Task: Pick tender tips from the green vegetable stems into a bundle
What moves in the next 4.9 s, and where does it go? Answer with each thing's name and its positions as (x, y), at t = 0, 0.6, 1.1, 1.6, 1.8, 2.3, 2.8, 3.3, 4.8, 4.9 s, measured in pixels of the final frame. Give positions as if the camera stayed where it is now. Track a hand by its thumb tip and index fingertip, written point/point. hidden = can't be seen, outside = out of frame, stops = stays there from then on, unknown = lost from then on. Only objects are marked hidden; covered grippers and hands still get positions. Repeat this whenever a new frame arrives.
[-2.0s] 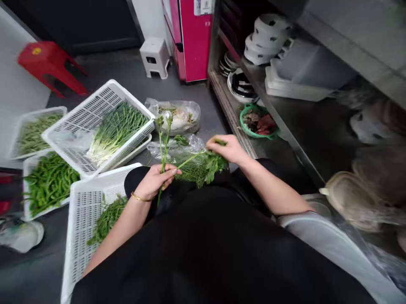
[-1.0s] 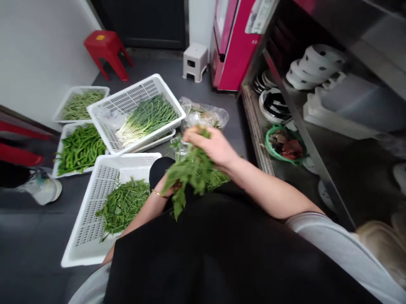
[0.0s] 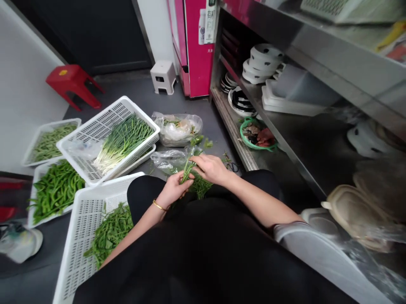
few thin green vegetable stems: (188, 165) (184, 165) (178, 169) (179, 168) (170, 164) (175, 171) (173, 170) (176, 172) (187, 184) (188, 182)
leafy green sprig: hidden hidden (218, 159) (211, 157) (218, 158) (198, 155) (197, 169) (191, 177) hidden (203, 175)
left hand: (194, 182)/(193, 179) (192, 177)/(189, 176) (187, 181)/(186, 178) (187, 179)/(186, 178) (180, 176)/(180, 175) (183, 181)/(189, 178) (182, 183)/(183, 181) (184, 186)/(185, 184) (188, 193)/(186, 200) (185, 192)/(182, 200)
right hand: (196, 167)/(192, 160) (192, 169)/(195, 172) (201, 173)/(201, 169) (202, 164)/(203, 167) (205, 170)/(213, 173) (190, 163)/(194, 167) (206, 166)/(202, 163) (199, 168)/(197, 168) (196, 187)/(198, 188) (198, 181)/(201, 183)

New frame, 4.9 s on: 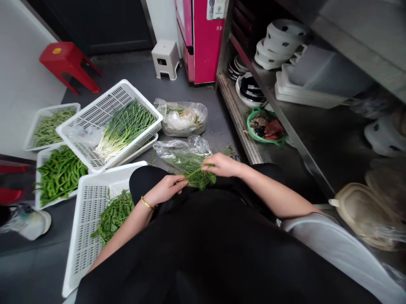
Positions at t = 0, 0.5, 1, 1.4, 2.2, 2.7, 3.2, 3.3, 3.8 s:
leafy green sprig: (208, 167) (230, 156) (221, 158) (116, 184) hidden hidden hidden hidden hidden
clear plastic bag of vegetable stems: (183, 153) (183, 153) (183, 153) (183, 153) (183, 153) (178, 147) (171, 137) (169, 133) (166, 139)
left hand: (189, 183)/(186, 191) (185, 171)/(185, 180) (181, 167)/(184, 161) (178, 192)/(183, 191) (161, 150)/(166, 151) (169, 138)/(170, 140) unknown
right hand: (202, 173)/(205, 175) (224, 140)/(224, 149) (205, 142)/(208, 147) (101, 170)/(107, 170) (195, 165)/(193, 161) (189, 155)/(189, 149) (193, 175)/(194, 178) (181, 160)/(182, 162) (183, 158)/(181, 154)

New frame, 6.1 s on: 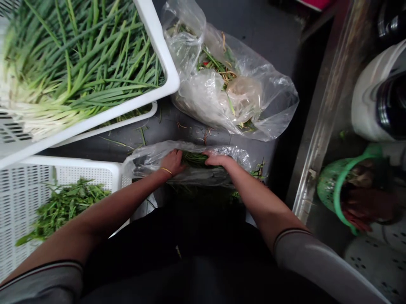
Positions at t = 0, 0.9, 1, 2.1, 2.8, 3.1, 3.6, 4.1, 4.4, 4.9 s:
clear plastic bag of vegetable stems: (189, 164) (186, 167) (188, 164) (185, 172) (194, 174) (192, 177) outside hidden hidden hidden
large bunch of green vegetable stems: (194, 159) (188, 167) (190, 161) (191, 165) (232, 175) (358, 270) hidden hidden hidden hidden
left hand: (186, 164)/(181, 156) (167, 158)/(165, 152) (169, 160)/(167, 152) (178, 181)/(178, 182) (193, 179)/(203, 172) (191, 179)/(202, 170) unknown
right hand: (207, 165)/(202, 158) (208, 173)/(203, 163) (206, 170)/(203, 154) (200, 161)/(198, 155) (228, 183)/(231, 180) outside unknown

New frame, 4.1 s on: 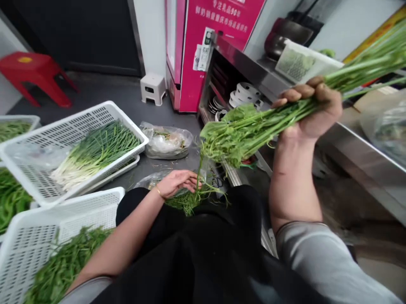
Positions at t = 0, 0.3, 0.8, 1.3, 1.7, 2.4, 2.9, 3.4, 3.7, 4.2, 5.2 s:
large bunch of green vegetable stems: (292, 110) (301, 124) (331, 142) (204, 186) (204, 210) (202, 182) (200, 202) (222, 180) (216, 180) (216, 180) (215, 173)
thin green tendril stem: (199, 176) (200, 189) (156, 185) (167, 162) (158, 172) (182, 174) (188, 174) (196, 176) hidden hidden hidden
left hand: (192, 176)/(200, 178) (203, 189)/(204, 192) (165, 176)/(171, 178) (172, 162)/(176, 170) (157, 157)/(166, 168) (178, 167)/(184, 172) (197, 179)/(196, 183) (202, 187)/(200, 198) (206, 189)/(204, 198) (207, 191)/(208, 202) (203, 204)/(204, 202)
right hand: (318, 89)/(320, 88) (320, 107)/(323, 107) (369, 123)/(382, 120) (194, 185)/(191, 181) (207, 217)/(202, 211) (193, 185)/(191, 182) (200, 212)/(204, 208) (214, 179)/(209, 175) (206, 185)/(208, 189) (207, 186)/(207, 188) (210, 160)/(209, 161)

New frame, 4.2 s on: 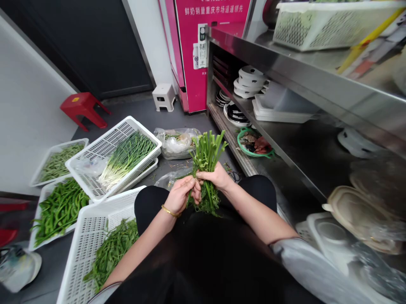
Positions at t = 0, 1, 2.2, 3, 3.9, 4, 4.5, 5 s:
large bunch of green vegetable stems: (206, 169) (207, 163) (169, 175) (150, 151) (166, 167) (164, 170) (163, 164) (153, 157)
single green shoot with leafy tip: hidden hidden hidden hidden (204, 154) (212, 152) (203, 158) (205, 170)
left hand: (197, 179)/(200, 189) (191, 190)/(197, 190) (174, 183)/(184, 179) (194, 175)/(190, 164) (184, 193)/(187, 182) (185, 189)/(186, 182) (188, 185)/(187, 182) (182, 188)/(179, 186)
right hand: (196, 175)/(199, 177) (200, 151)/(201, 152) (207, 201)/(189, 201) (185, 188)/(185, 176) (198, 160)/(200, 165) (203, 158)/(205, 163) (190, 173)/(191, 174) (213, 166)/(211, 165)

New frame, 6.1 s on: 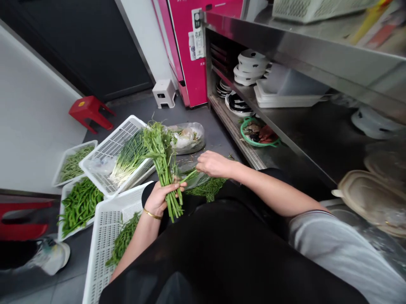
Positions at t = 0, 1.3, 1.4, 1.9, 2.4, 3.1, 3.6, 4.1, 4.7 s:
large bunch of green vegetable stems: (163, 167) (168, 172) (170, 173) (170, 167) (163, 168) (149, 175) (171, 170) (171, 173) (175, 165)
single green shoot with leafy tip: (192, 174) (191, 176) (190, 181) (188, 172) (193, 172) (205, 148) (194, 154) (20, 280) hidden
left hand: (181, 186)/(180, 181) (185, 184)/(187, 180) (184, 183)/(186, 179) (187, 187)/(187, 183) (184, 186)/(184, 184) (170, 185)/(170, 183) (188, 179)/(188, 180) (180, 180)/(182, 178) (180, 182)/(190, 166)
right hand: (198, 170)/(201, 170) (194, 181)/(197, 177) (194, 185)/(199, 186) (191, 175)/(187, 171) (190, 179)/(193, 177) (201, 129)/(204, 142) (194, 136)/(196, 151) (89, 186)/(100, 178) (210, 166)/(212, 172)

